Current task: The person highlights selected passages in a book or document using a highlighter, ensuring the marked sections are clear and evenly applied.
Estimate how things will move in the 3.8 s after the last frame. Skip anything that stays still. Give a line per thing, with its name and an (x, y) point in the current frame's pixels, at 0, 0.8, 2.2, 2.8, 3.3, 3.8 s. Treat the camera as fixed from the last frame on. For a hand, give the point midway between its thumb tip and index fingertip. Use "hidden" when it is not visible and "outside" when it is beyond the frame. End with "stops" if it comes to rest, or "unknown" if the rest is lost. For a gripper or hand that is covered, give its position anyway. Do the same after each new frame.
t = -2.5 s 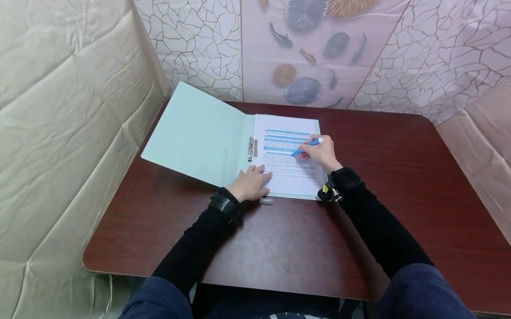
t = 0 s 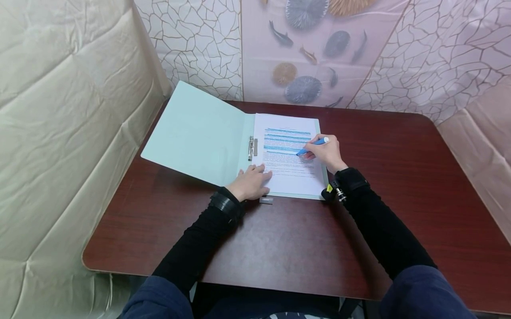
blue highlighter: (312, 147) (315, 147) (318, 147) (319, 148) stops

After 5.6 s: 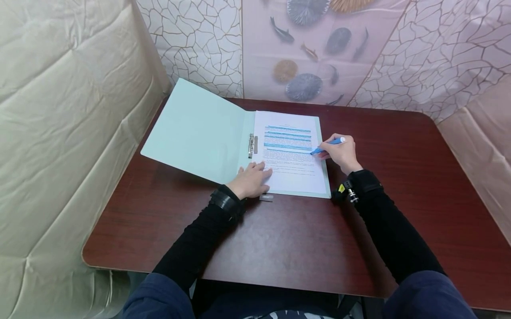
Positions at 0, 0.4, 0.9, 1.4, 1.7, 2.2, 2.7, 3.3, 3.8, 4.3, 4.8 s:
blue highlighter: (327, 146) (329, 147) (329, 146) (307, 138) (286, 139) (280, 141) stops
right hand: (325, 146) (326, 146) (327, 146) (305, 137) (286, 139) (279, 141) stops

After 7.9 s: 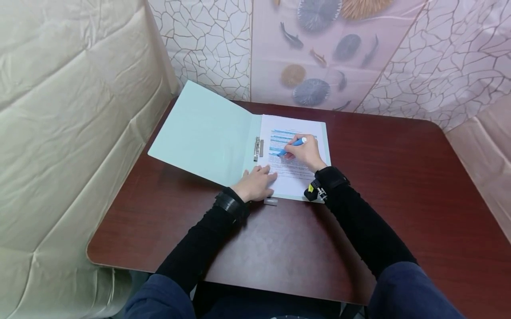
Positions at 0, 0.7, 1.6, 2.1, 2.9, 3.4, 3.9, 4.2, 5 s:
blue highlighter: (292, 147) (294, 148) (296, 148) (296, 147) (297, 148) (299, 148) (300, 148) stops
right hand: (291, 148) (292, 148) (294, 148) (295, 148) (296, 148) (298, 148) (299, 148) stops

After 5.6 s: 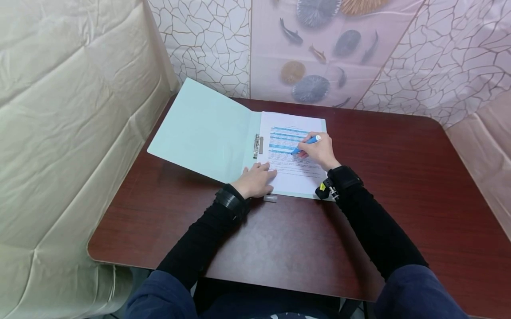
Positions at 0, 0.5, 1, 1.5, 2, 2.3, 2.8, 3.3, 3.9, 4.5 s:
blue highlighter: (306, 145) (308, 145) (309, 145) (311, 146) (313, 146) (314, 146) (315, 146) (316, 146) stops
right hand: (304, 145) (306, 146) (308, 146) (310, 146) (311, 146) (312, 146) (314, 147) (315, 147) stops

